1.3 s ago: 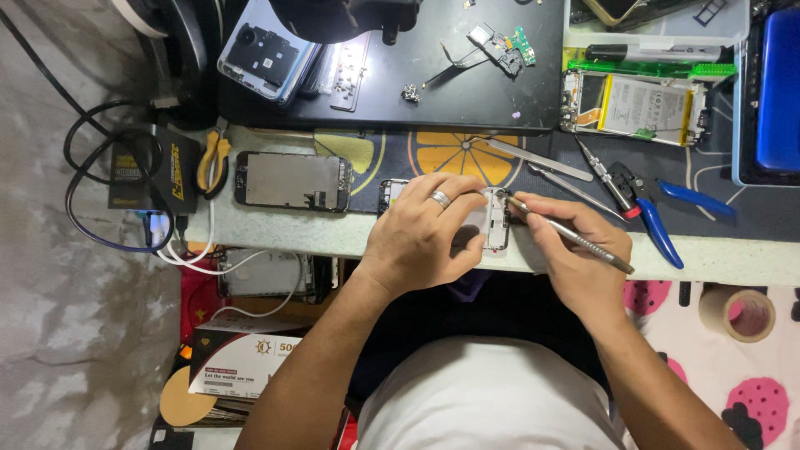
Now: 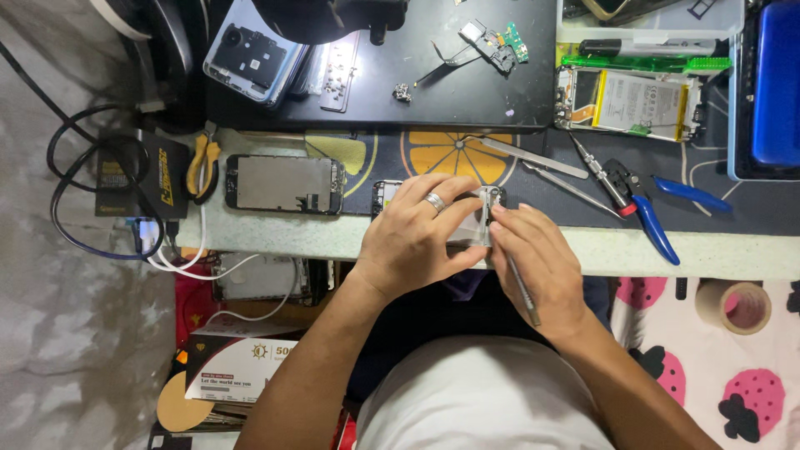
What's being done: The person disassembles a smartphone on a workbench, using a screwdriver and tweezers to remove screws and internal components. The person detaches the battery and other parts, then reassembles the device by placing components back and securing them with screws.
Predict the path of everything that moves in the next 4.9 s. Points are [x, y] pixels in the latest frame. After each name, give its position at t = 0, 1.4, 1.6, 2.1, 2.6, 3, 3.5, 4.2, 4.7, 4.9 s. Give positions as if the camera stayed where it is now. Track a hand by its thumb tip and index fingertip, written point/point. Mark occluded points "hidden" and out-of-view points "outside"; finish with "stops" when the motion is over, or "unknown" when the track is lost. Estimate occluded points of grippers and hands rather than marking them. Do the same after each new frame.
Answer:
silver metal precision knife: [520, 285] [514, 297] [508, 299] [560, 245] [525, 259] [489, 290] [487, 294] [579, 234] [563, 231] [563, 238]
left hand: [479, 250]/[477, 203] [476, 252]/[476, 206] [475, 250]/[476, 206] [483, 252]/[477, 207] [480, 251]/[479, 206] [462, 235]/[475, 204] [464, 234]/[474, 205] [484, 250]/[476, 202] stops
right hand: [493, 238]/[495, 225] [490, 242]/[489, 223] [486, 247]/[488, 224] [520, 219]/[517, 205] [500, 228]/[502, 210] [483, 242]/[485, 215] [480, 248]/[482, 217] [536, 213]/[533, 200] [527, 209]/[525, 198] [523, 211]/[523, 200]

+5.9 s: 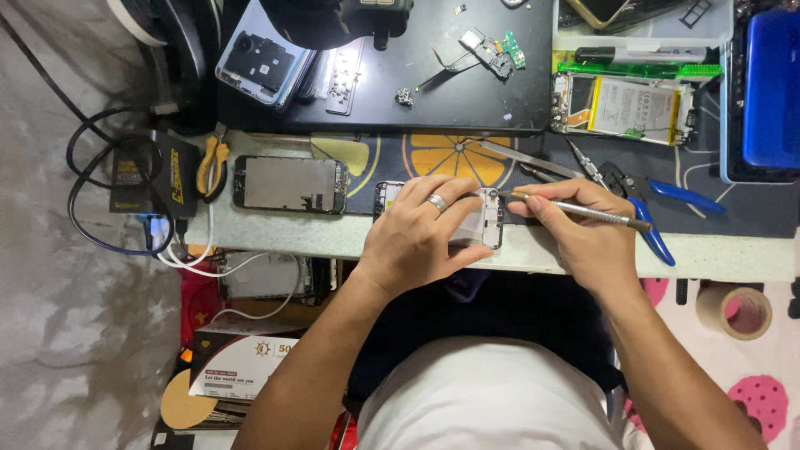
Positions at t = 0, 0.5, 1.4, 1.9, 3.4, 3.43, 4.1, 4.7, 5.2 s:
silver metal precision knife: [578, 210] [581, 212] [575, 200] [582, 193] [578, 182] [581, 178] [581, 171] [573, 177] [538, 221]
left hand: [485, 252]/[477, 203] [490, 252]/[479, 199] [489, 253]/[480, 203] [488, 253]/[479, 200] [488, 250]/[477, 199] [488, 251]/[478, 200] [488, 251]/[476, 200] [487, 248]/[482, 182] [487, 247]/[482, 182]
right hand: [533, 200]/[529, 193] [532, 196]/[532, 187] [528, 193]/[527, 187] [528, 194]/[528, 184] [528, 184]/[528, 182] [527, 186]/[527, 183] [528, 177]/[529, 177] [525, 179]/[531, 180] [505, 202]/[514, 196]

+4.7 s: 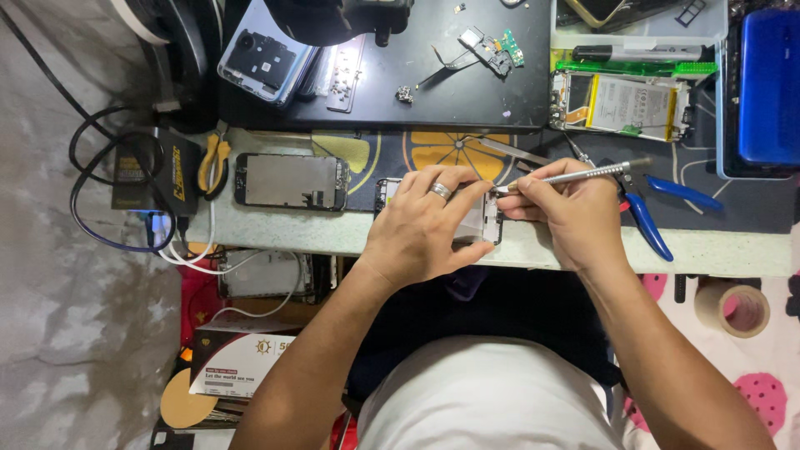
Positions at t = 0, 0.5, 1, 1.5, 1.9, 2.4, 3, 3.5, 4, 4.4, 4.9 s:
silver metal precision knife: [574, 176] [539, 220] [578, 176] [572, 202] [578, 177] [577, 187] [576, 196] [538, 229] [579, 183] [579, 181] [580, 188]
right hand: [527, 178]/[532, 180] [507, 201]/[515, 195] [528, 176]/[532, 175] [522, 188]/[525, 185] [528, 177]/[532, 177] [525, 182]/[529, 183] [524, 186]/[528, 187] [509, 202]/[516, 198] [529, 180]/[530, 185] [533, 176]/[533, 180] [528, 183]/[529, 185]

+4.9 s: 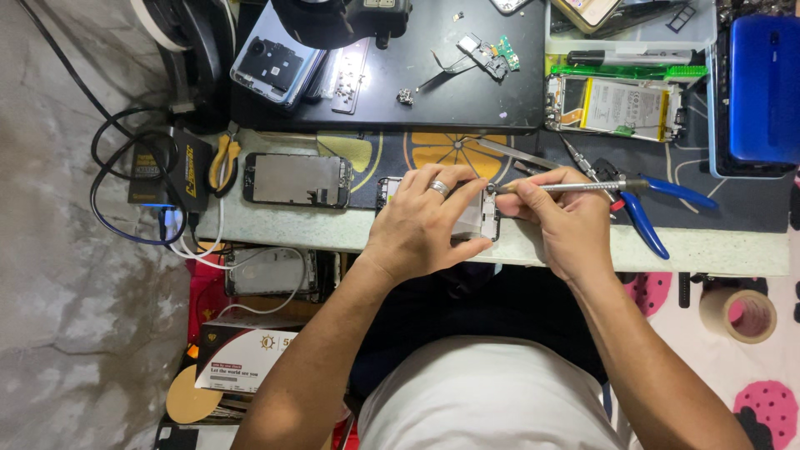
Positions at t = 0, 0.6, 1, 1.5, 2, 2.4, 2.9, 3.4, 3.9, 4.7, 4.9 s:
silver metal precision knife: [574, 188] [571, 195] [545, 181] [565, 185] [572, 209] [569, 203] [536, 224] [563, 156] [554, 135] [551, 164] [537, 185]
right hand: [523, 184]/[524, 186] [520, 186]/[523, 189] [503, 186]/[518, 187] [512, 185]/[514, 188] [519, 196]/[521, 193] [520, 193]/[522, 187] [500, 205]/[503, 195] [518, 175]/[518, 175] [518, 164]/[526, 149] [512, 182]/[521, 168] [504, 190]/[511, 177]

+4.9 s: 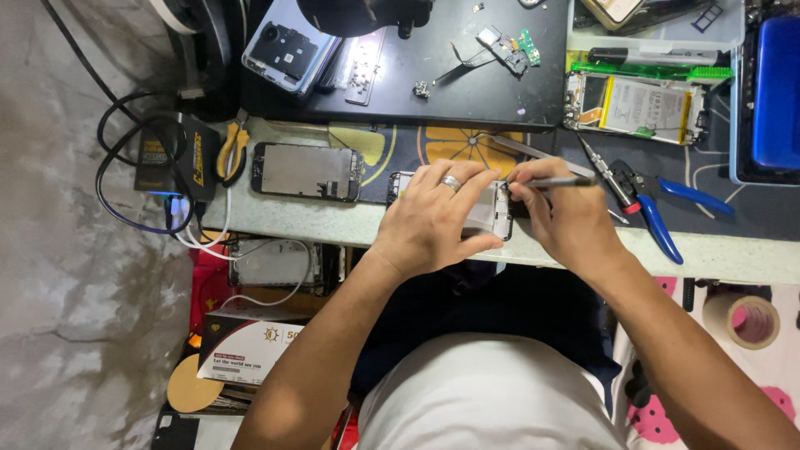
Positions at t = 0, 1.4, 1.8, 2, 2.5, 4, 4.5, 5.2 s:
silver metal precision knife: [552, 183] [531, 109] [537, 118] [571, 139] [561, 159] [573, 133] [562, 123] [594, 148]
left hand: [498, 243]/[493, 168] [500, 242]/[500, 178] [500, 239]/[503, 176] [500, 238]/[501, 174] [498, 240]/[500, 179] [498, 242]/[500, 180] [500, 243]/[508, 181] [499, 242]/[508, 179]
right hand: [518, 186]/[526, 174] [515, 152]/[511, 150] [520, 158]/[520, 152] [526, 166]/[530, 160] [524, 175]/[528, 168] [527, 163]/[530, 159] [525, 160]/[533, 145] [538, 166]/[548, 157]

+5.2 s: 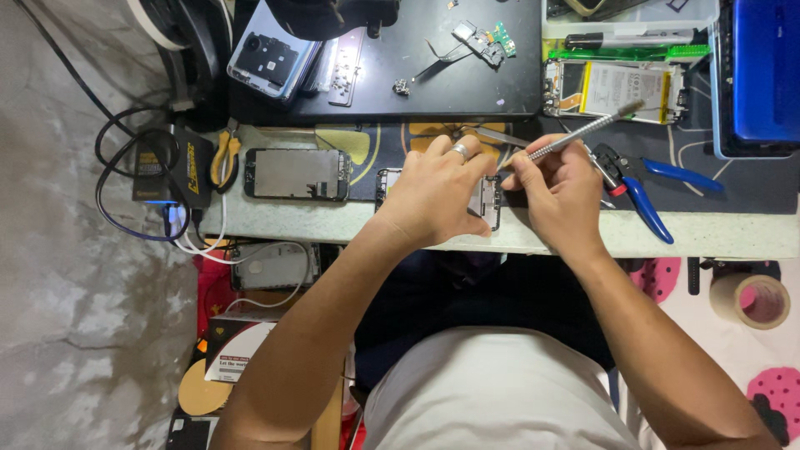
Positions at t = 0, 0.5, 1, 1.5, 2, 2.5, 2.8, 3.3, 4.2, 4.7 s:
silver metal precision knife: [571, 136] [559, 160] [548, 182] [566, 180] [570, 212] [557, 214] [575, 186] [584, 175] [583, 180] [535, 232]
phone screen assembly with silver backplate: [439, 199] [439, 200] [436, 200] [438, 203] [453, 213] stops
left hand: [485, 235]/[489, 174] [485, 237]/[489, 175] [482, 235]/[487, 170] [486, 237]/[486, 170] [497, 233]/[485, 159] [499, 230]/[488, 173] [504, 230]/[485, 179] [504, 232]/[486, 170] [502, 229]/[488, 180] [500, 237]/[485, 167]
right hand: [518, 158]/[528, 149] [508, 172]/[520, 165] [502, 183]/[510, 177] [513, 177]/[518, 178] [513, 193]/[520, 189] [512, 194]/[520, 188] [526, 184]/[529, 179] [528, 181]/[530, 175] [522, 184]/[525, 178] [499, 197]/[509, 192]

